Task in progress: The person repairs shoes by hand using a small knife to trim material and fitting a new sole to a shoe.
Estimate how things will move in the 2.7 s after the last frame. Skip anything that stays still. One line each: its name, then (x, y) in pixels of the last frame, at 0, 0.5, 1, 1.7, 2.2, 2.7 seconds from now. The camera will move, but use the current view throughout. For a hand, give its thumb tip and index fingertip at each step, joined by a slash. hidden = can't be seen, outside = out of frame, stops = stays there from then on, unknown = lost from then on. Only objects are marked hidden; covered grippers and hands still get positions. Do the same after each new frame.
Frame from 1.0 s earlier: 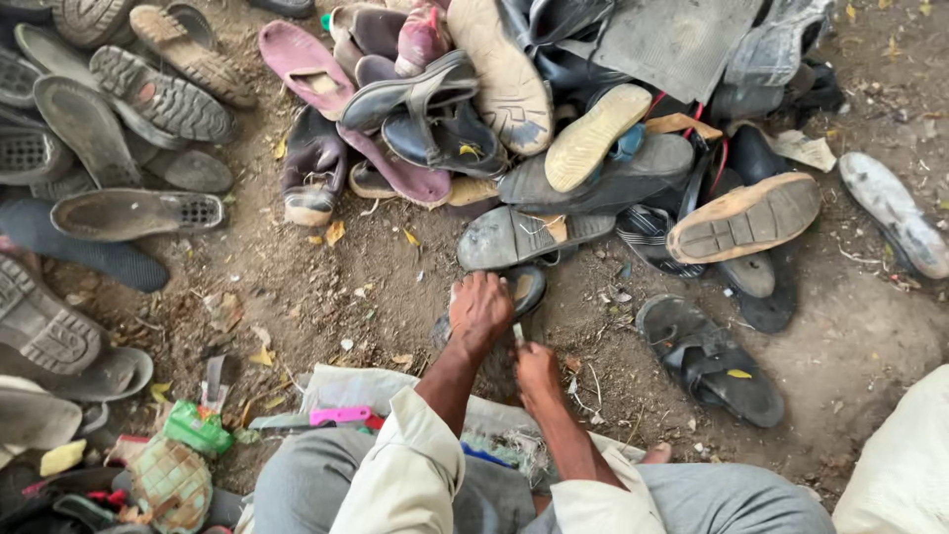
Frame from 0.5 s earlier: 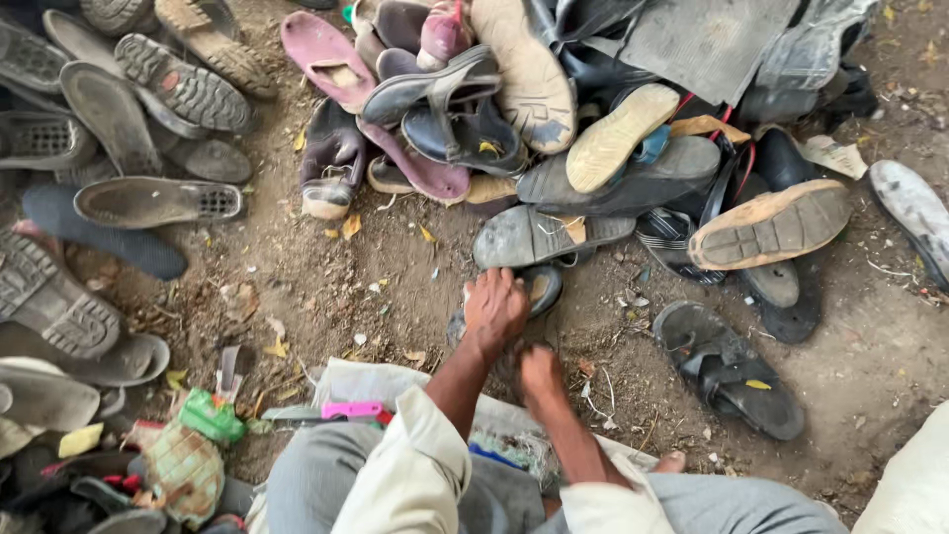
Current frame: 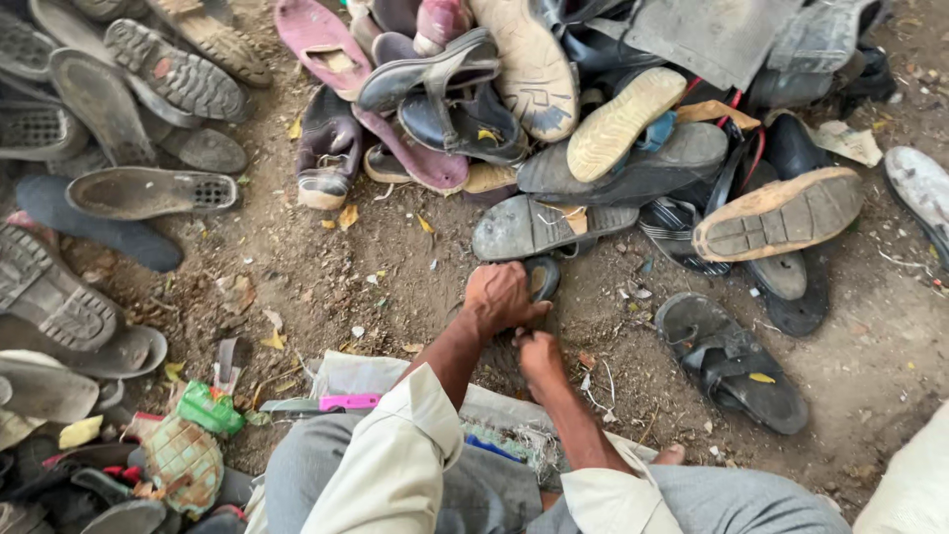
small knife with red handle: (520, 334) (516, 343) (511, 350) (503, 360) (590, 321) (638, 312)
dark gray sandal strap: (540, 279) (540, 283) (543, 267) (536, 268) (251, 310) hidden
left hand: (548, 305)/(510, 288) (548, 305)/(516, 292) (548, 295)/(515, 286) (545, 285)/(510, 274) (256, 352)/(240, 322) (410, 361)/(384, 310)
right hand: (519, 330)/(514, 341) (518, 337)/(514, 353) (507, 356)/(503, 359) (509, 376)/(506, 391) (591, 356)/(586, 354) (640, 340)/(644, 350)

